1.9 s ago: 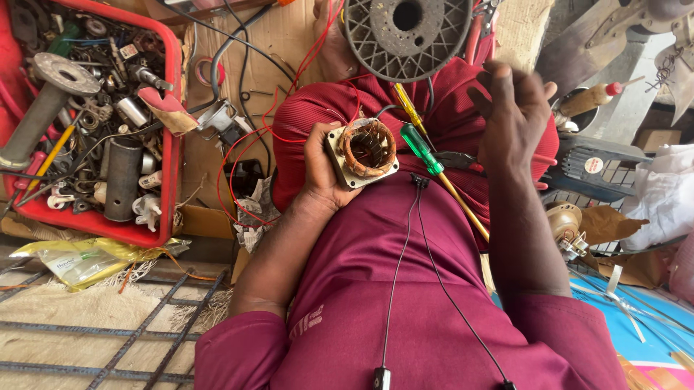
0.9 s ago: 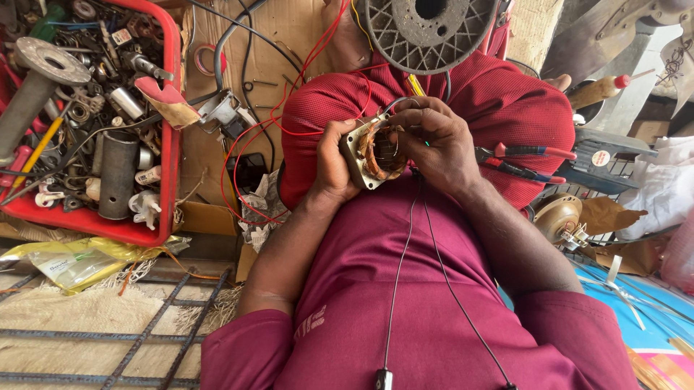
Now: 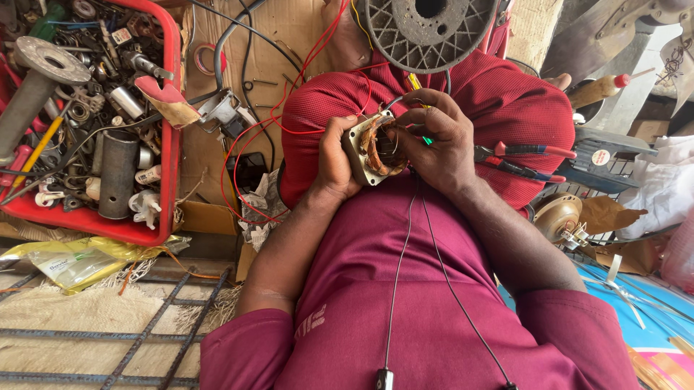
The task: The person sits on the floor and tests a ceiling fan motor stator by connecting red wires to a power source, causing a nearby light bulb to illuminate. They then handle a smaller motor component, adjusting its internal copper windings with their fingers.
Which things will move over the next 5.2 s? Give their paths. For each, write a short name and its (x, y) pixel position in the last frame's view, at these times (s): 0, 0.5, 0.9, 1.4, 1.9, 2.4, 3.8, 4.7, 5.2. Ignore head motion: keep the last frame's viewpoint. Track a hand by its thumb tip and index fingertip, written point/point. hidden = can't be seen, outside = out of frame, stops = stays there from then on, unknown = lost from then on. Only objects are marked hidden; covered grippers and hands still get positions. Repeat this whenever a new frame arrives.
small motor stator with copper windings: (375, 148) (375, 149) (375, 149) (374, 147) (372, 145) (371, 141) (364, 137) (368, 150) (368, 154)
left hand: (350, 116)/(385, 118) (352, 116)/(386, 117) (353, 119)/(385, 121) (349, 115)/(384, 120) (349, 115)/(385, 118) (341, 107)/(379, 110) (331, 100)/(372, 103) (341, 114)/(382, 122) (341, 116)/(381, 121)
right hand: (392, 134)/(399, 120) (396, 137)/(401, 126) (382, 150)/(386, 138) (395, 151)/(403, 138) (393, 145)/(389, 132) (446, 150)/(447, 146) (368, 93)/(366, 80) (379, 109)/(380, 100) (380, 129)/(379, 116)

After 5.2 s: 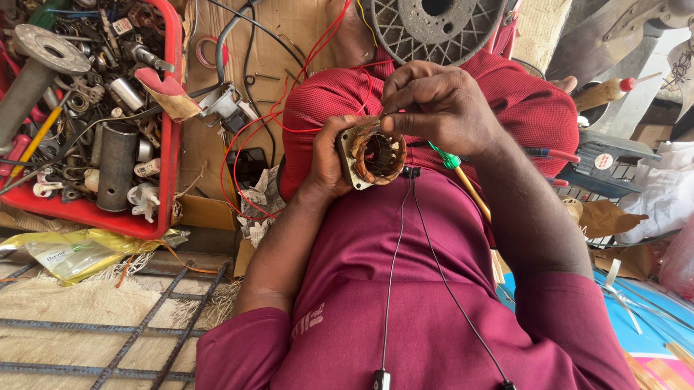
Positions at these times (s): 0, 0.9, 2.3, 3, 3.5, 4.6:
left hand: (345, 113)/(386, 120) (345, 113)/(388, 118) (355, 121)/(390, 120) (348, 137)/(377, 120) (350, 149)/(378, 125) (347, 133)/(376, 121)
right hand: (384, 127)/(384, 113) (385, 152)/(388, 137) (406, 163)/(421, 129) (423, 155)/(425, 141) (427, 179)/(428, 168) (401, 175)/(392, 142)

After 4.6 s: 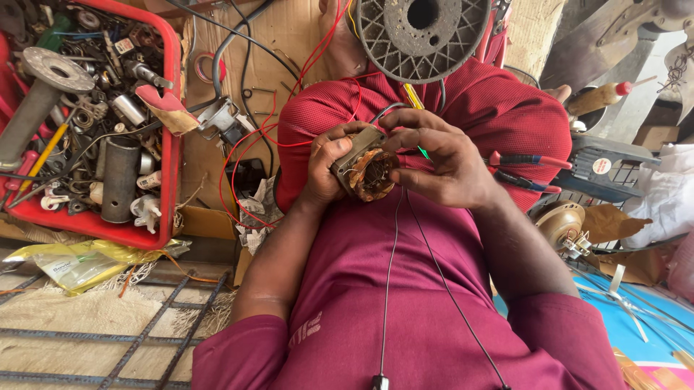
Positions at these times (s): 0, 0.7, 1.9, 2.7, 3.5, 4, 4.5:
small motor stator with copper windings: (365, 166) (366, 164) (366, 161) (365, 156) (363, 147) (411, 79) (435, 44)
left hand: (342, 141)/(371, 129) (344, 141)/(372, 127) (340, 133)/(369, 122) (336, 124)/(369, 119) (330, 111)/(370, 112) (366, 34)/(416, 37) (303, 103)/(315, 103)
right hand: (394, 181)/(384, 149) (394, 168)/(386, 152) (616, 121)/(541, 115) (554, 140)/(531, 152) (457, 152)/(454, 145) (438, 88)/(429, 63) (472, 37)/outside

